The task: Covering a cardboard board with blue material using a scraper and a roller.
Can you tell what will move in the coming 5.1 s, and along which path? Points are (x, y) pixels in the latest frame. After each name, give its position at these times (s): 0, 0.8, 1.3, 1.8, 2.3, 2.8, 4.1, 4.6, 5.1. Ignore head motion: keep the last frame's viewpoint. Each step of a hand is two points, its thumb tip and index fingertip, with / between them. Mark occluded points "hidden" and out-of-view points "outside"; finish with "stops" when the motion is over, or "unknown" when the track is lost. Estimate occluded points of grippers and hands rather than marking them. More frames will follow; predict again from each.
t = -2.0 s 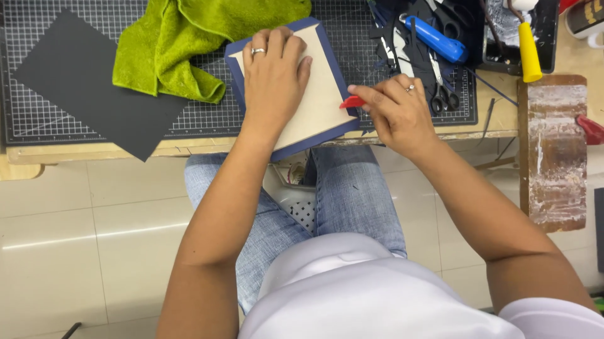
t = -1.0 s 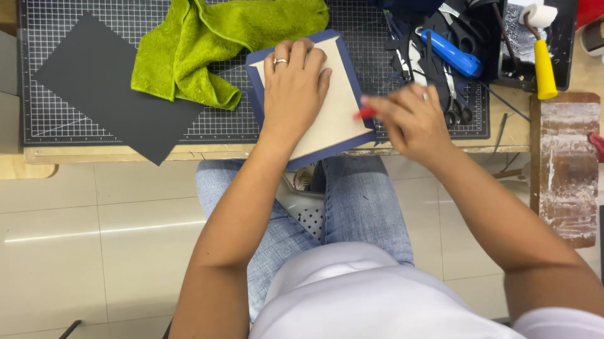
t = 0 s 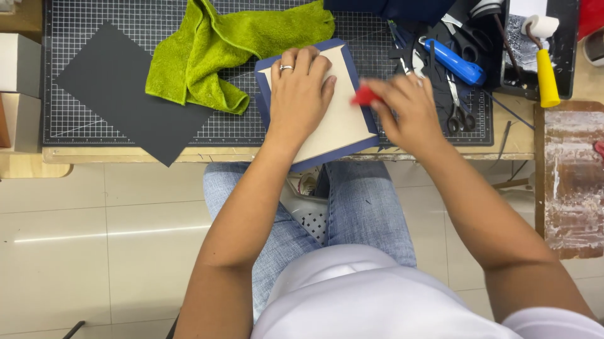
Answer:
red plastic scraper: (366, 96) (379, 120) (347, 45) (389, 110) (395, 113) (352, 59) (355, 39) (354, 40) (384, 110)
left hand: (333, 80)/(323, 68) (333, 81)/(323, 68) (332, 80)/(322, 68) (331, 79)/(323, 69) (335, 83)/(358, 71) (321, 76)/(325, 63) (326, 79)/(327, 64) stops
right hand: (375, 100)/(366, 81) (386, 122)/(377, 103) (357, 49)/(345, 31) (390, 118)/(389, 87) (395, 120)/(395, 93) (361, 64)/(351, 43) (362, 44)/(352, 23) (360, 47)/(353, 23) (382, 120)/(376, 92)

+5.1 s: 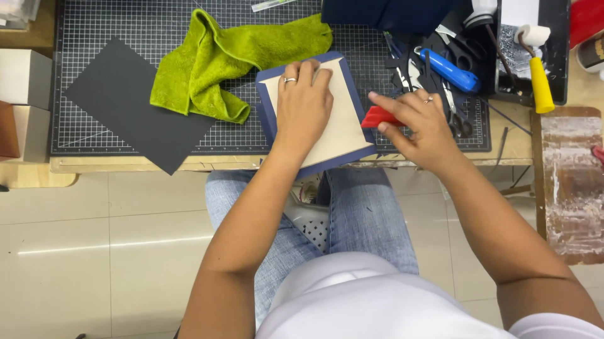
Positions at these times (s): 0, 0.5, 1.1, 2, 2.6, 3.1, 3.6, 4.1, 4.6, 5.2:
red plastic scraper: (380, 118) (355, 72) (352, 50) (354, 51) (355, 47) (381, 49) (369, 90) (360, 71) (376, 139) (381, 141)
right hand: (379, 127)/(372, 100) (359, 78)/(350, 48) (354, 56)/(347, 29) (354, 56)/(344, 32) (355, 51)/(348, 28) (381, 58)/(384, 25) (370, 95)/(363, 71) (363, 81)/(355, 59) (380, 140)/(371, 127) (381, 144)/(372, 127)

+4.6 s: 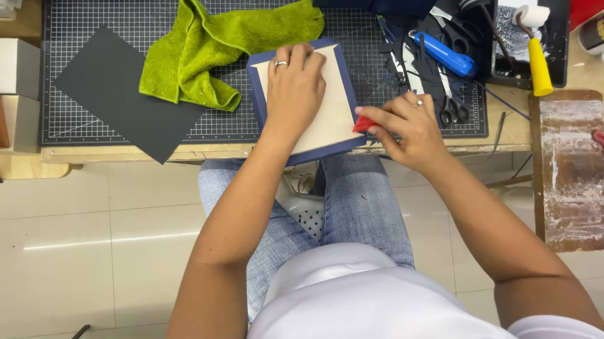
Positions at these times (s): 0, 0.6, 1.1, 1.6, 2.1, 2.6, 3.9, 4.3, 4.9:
red plastic scraper: (365, 123) (369, 125) (352, 64) (354, 48) (387, 116) (402, 100) (372, 71) (346, 23) (380, 105)
left hand: (315, 75)/(317, 64) (316, 74)/(320, 61) (316, 73)/(318, 62) (315, 74)/(317, 63) (315, 75)/(318, 63) (314, 75)/(318, 64) (312, 76)/(315, 64) (314, 78)/(315, 66) (301, 55)/(298, 53)
right hand: (370, 124)/(360, 110) (371, 129)/(361, 111) (354, 69)/(345, 47) (352, 55)/(350, 31) (383, 124)/(386, 98) (390, 111)/(413, 72) (364, 65)/(379, 40) outside/(361, 15) (378, 97)/(372, 88)

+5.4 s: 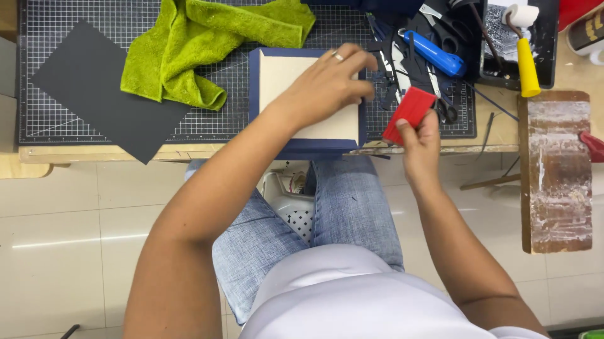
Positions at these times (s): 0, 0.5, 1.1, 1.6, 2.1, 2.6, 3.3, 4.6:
cardboard box with blue covering: (308, 101) (303, 102) (303, 102) (299, 105) (289, 103) (292, 102) (296, 106) (293, 117)
red plastic scraper: (409, 115) (358, 97) (360, 111) (378, 115) (369, 103) (373, 109) stops
glue roller with yellow handle: (525, 54) (525, 54) (525, 54) (525, 54) (525, 54) (520, 48) (531, 35) (395, 116)
left hand: (358, 103)/(362, 97) (331, 90)/(331, 70) (331, 90)/(333, 72) (322, 89)/(322, 69) (349, 112)/(336, 67) (363, 103)/(349, 60) (366, 102)/(348, 60) (333, 59)/(341, 37)
right hand: (401, 121)/(408, 106) (374, 110)/(365, 92) (369, 127)/(367, 107) (382, 128)/(392, 102) (383, 116)/(375, 95) (511, 70)/(531, 54) (525, 50)/(540, 31) (407, 147)/(407, 119)

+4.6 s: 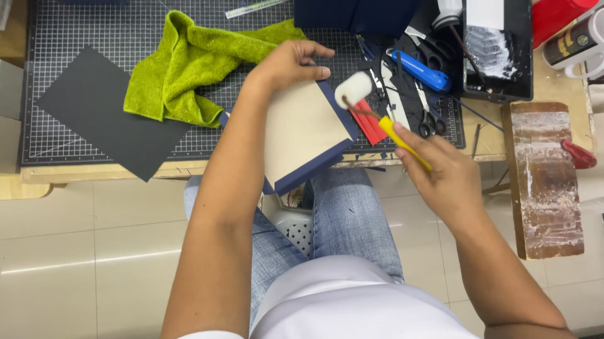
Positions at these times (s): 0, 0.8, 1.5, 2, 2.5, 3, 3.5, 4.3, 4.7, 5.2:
cardboard box with blue covering: (291, 130) (290, 129) (292, 128) (290, 128) (291, 128) (291, 126) (293, 125) (292, 129) (290, 129) (294, 144)
glue roller with yellow handle: (388, 125) (349, 99) (350, 83) (384, 140) (392, 148) (393, 149) (408, 149) (498, 86) (503, 70) (497, 73)
left hand: (327, 75)/(334, 54) (296, 22)/(311, 38) (288, 18)/(299, 25) (295, 17)/(313, 26) (296, 16)/(315, 23) (294, 15)/(313, 22) (291, 14)/(312, 21) (289, 17)/(300, 37) (358, 91)/(367, 47) (311, 85)/(354, 78)
right hand: (400, 154)/(399, 127) (368, 120)/(364, 98) (371, 108)/(369, 82) (408, 166)/(402, 140) (413, 176)/(407, 149) (411, 176)/(407, 147) (427, 177)/(424, 150) (497, 107)/(511, 87) (495, 85)/(515, 68) (411, 122)/(418, 105)

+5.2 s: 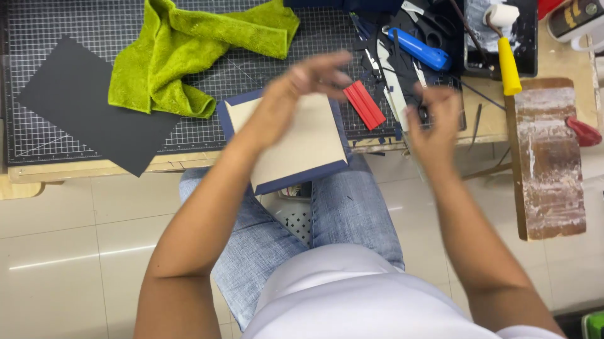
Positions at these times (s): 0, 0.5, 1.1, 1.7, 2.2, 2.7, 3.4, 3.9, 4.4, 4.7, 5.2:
cardboard box with blue covering: (285, 137) (276, 106) (276, 106) (277, 109) (276, 107) (282, 111) stops
red plastic scraper: (363, 105) (363, 105) (358, 94) (298, 51) (333, 94) (351, 133) (329, 77) (322, 90) (329, 101) (338, 122) (311, 117)
green towel: (181, 57) (179, 56) (175, 67) stops
left hand: (300, 73)/(347, 62) (182, 73)/(191, 53) (274, 71)/(272, 50) (291, 80)/(280, 66) (290, 76)/(277, 65) (293, 73)/(266, 27) (303, 81)/(319, 65) (299, 74)/(312, 64) (304, 73)/(312, 65) (292, 64)/(300, 58) (296, 68)/(305, 52)
right hand: (410, 107)/(416, 89) (321, 144)/(347, 96) (361, 101)/(365, 90) (314, 55)/(302, 44) (344, 98)/(332, 88) (349, 141)/(352, 122) (354, 80)/(336, 74) (360, 84)/(329, 84) (364, 98)/(336, 98) (374, 115)/(346, 116) (348, 108)/(317, 113)

